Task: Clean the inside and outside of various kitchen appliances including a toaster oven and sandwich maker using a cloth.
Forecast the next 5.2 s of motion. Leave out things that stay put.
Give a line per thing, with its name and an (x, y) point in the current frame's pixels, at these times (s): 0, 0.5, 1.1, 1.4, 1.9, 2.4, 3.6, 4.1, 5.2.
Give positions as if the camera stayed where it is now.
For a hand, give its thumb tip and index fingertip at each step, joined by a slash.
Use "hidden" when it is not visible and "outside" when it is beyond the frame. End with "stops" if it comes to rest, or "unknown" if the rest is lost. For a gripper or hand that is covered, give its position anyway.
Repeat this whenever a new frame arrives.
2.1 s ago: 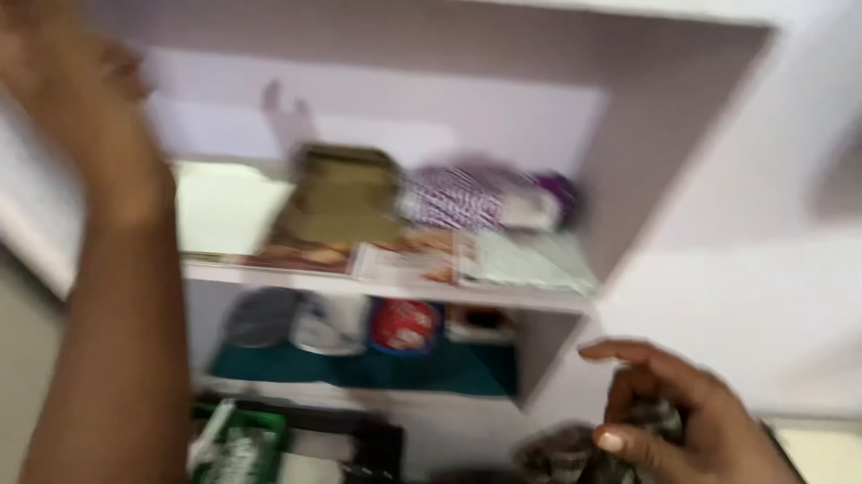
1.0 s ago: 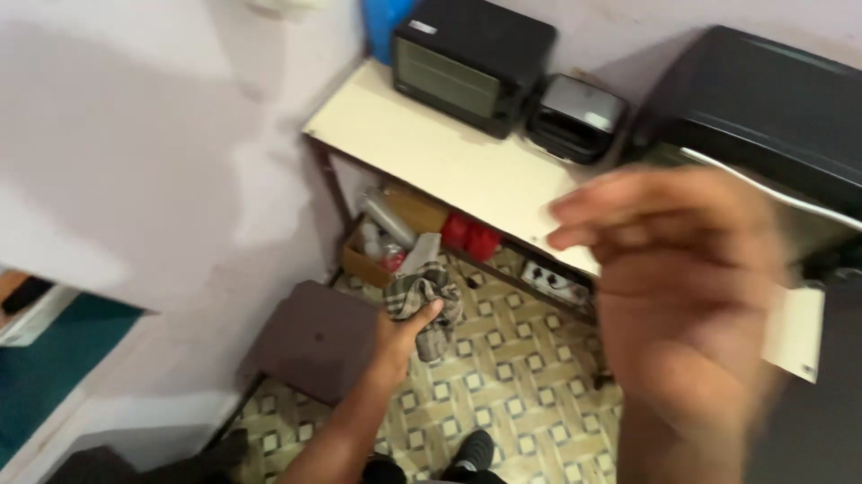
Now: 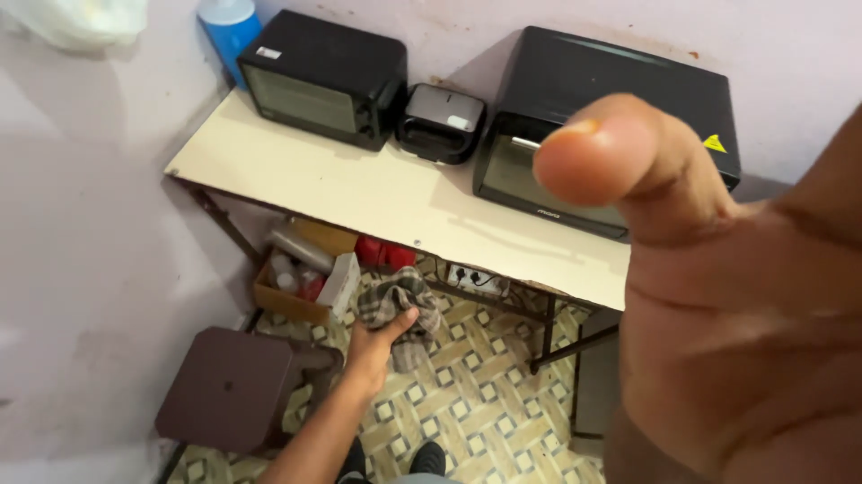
checked cleaning cloth: (401, 309) (344, 294) (325, 286) (350, 279) (483, 252) (606, 265) (549, 58) (760, 93) (516, 58)
left hand: (412, 314)/(399, 293) (350, 303)/(342, 283) (331, 290)/(330, 272) (358, 280)/(363, 268) (482, 244)/(471, 227) (619, 228)/(622, 220) (538, 152)/(539, 180) (533, 157)/(526, 187) (531, 156)/(531, 185)
right hand: (547, 200)/(549, 139) (542, 310)/outside (13, 315)/outside (365, 252)/(384, 229) (509, 254)/(506, 253) (643, 256)/(604, 249) (553, 93)/(560, 63) (713, 124)/(724, 119) (514, 78)/(520, 52)

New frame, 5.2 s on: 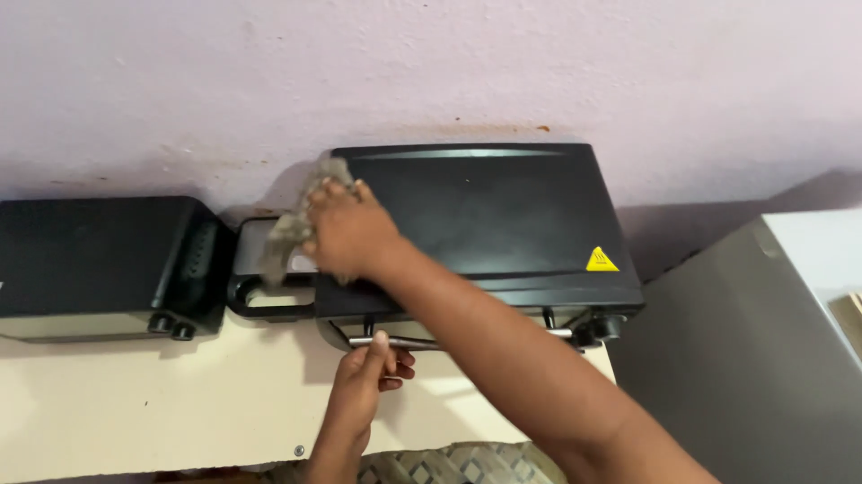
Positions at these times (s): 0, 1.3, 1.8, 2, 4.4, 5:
checked cleaning cloth: (307, 219) (314, 394) (669, 419) (488, 390) hidden (432, 341)
large toaster oven's glass door: (438, 336) (438, 336) (438, 336) (438, 336) (461, 407) (439, 417)
left hand: (376, 334)/(389, 372) (311, 409)/(322, 419) (335, 453)/(341, 469) (387, 434)/(393, 440) (397, 482)/(406, 479) outside
right hand: (313, 250)/(312, 205) (340, 452)/(325, 421) (650, 421)/(665, 409) (513, 424)/(507, 395) unknown

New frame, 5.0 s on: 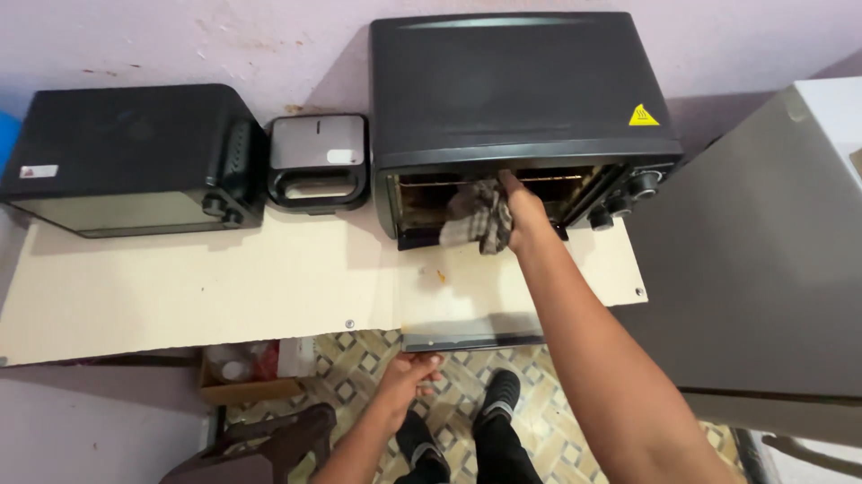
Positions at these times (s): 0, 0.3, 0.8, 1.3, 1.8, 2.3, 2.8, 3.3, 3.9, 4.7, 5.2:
checked cleaning cloth: (478, 215) (495, 253) outside outside outside outside outside outside outside (589, 345) (706, 286)
large toaster oven's glass door: (478, 296) (484, 301) (501, 282) (495, 208) stops
wire oven rack: (488, 180) (501, 210) (576, 362) (679, 410) outside outside outside (659, 433) (584, 386) (601, 427) (591, 409)
left hand: (436, 358)/(438, 357) (436, 356)/(442, 352) (435, 313)/(444, 309) (533, 302)/(573, 309) outside outside outside outside (518, 416)/(531, 427) (551, 389)/(560, 407) (528, 428)/(542, 433)
right hand: (505, 169)/(487, 176) (513, 217)/(505, 220) (650, 466)/(625, 466) outside outside outside outside outside outside/(720, 471) (592, 339)/(591, 307) (713, 258)/(708, 249)

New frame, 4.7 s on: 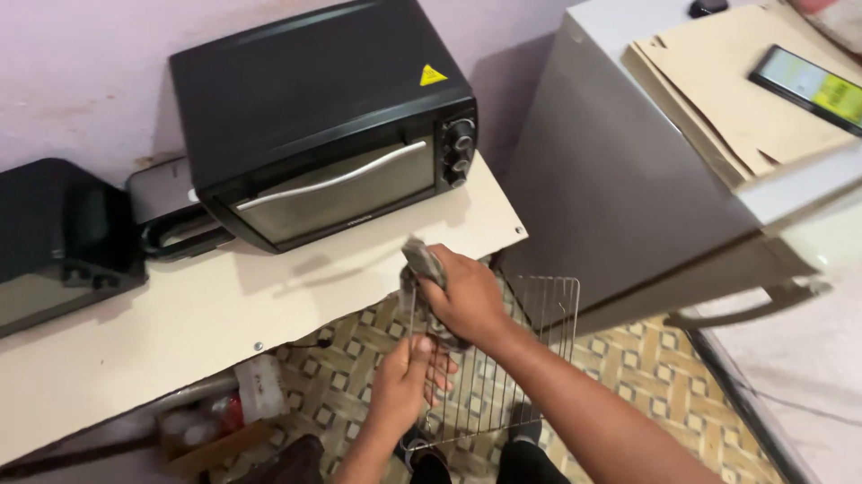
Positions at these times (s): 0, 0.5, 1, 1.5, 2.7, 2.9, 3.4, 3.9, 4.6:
checked cleaning cloth: (428, 285) (540, 203) (518, 480) outside outside outside outside outside outside
wire oven rack: (492, 356) (491, 342) (364, 455) outside outside outside outside outside outside
left hand: (421, 337)/(440, 351) (411, 378)/(433, 379) outside outside outside outside outside outside outside
right hand: (428, 279)/(421, 252) (535, 177)/(534, 171) (524, 449)/(493, 453) outside outside outside outside outside outside

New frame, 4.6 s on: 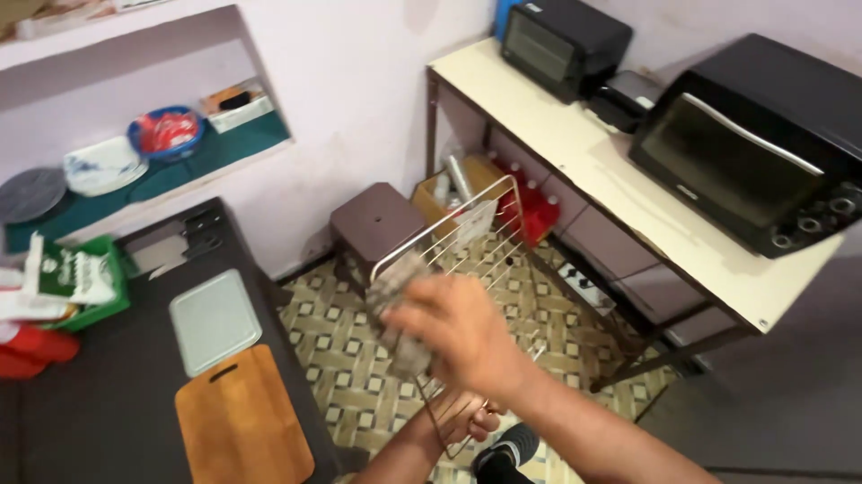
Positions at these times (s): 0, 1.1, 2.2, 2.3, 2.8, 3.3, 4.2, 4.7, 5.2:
checked cleaning cloth: (401, 312) (638, 322) (720, 350) (702, 330) (671, 204) (647, 246) (660, 211) (699, 181) (724, 181)
large toaster oven's glass door: (727, 161) (727, 161) (717, 165) (683, 193) (637, 235) stops
wire oven rack: (458, 302) (542, 235) (720, 278) (697, 261) (698, 172) (681, 197) (695, 172) (719, 158) (732, 152)
left hand: (484, 362)/(500, 387) (515, 249)/(516, 254) (697, 130)/(693, 146) (666, 159)/(663, 173) (599, 229)/(598, 240) (584, 230)/(585, 242) (551, 226)/(548, 238) (564, 227)/(562, 239) (573, 226)/(572, 238)
right hand: (417, 323)/(400, 295) (636, 336)/(623, 279) (749, 351)/(729, 343) (733, 329)/(709, 324) (701, 194)/(687, 194) (684, 234)/(673, 237) (690, 204)/(681, 202) (731, 167)/(714, 173) (749, 159)/(731, 171)

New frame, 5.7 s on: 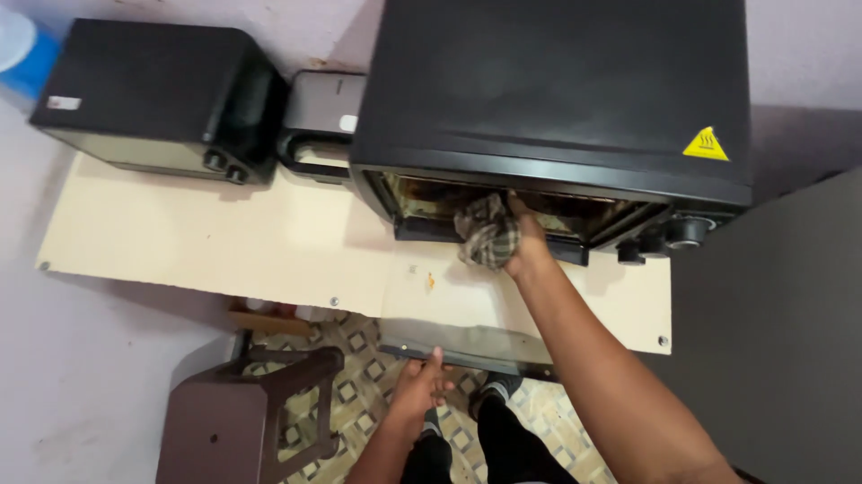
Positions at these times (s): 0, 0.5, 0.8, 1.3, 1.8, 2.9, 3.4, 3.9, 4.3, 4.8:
checked cleaning cloth: (488, 233) (481, 310) (476, 448) outside outside outside outside outside outside outside
large toaster oven's glass door: (478, 309) (464, 329) (468, 345) (478, 386) hidden hidden hidden hidden hidden hidden
burnt, stained metal crumb tray: (471, 208) (486, 239) (487, 330) outside outside outside outside outside outside outside
left hand: (441, 349)/(447, 357) (442, 346)/(449, 361) (413, 388)/(425, 382) outside outside outside outside outside outside outside
right hand: (511, 192)/(483, 199) (502, 273)/(478, 278) (498, 401)/(476, 399) outside outside outside outside outside outside outside

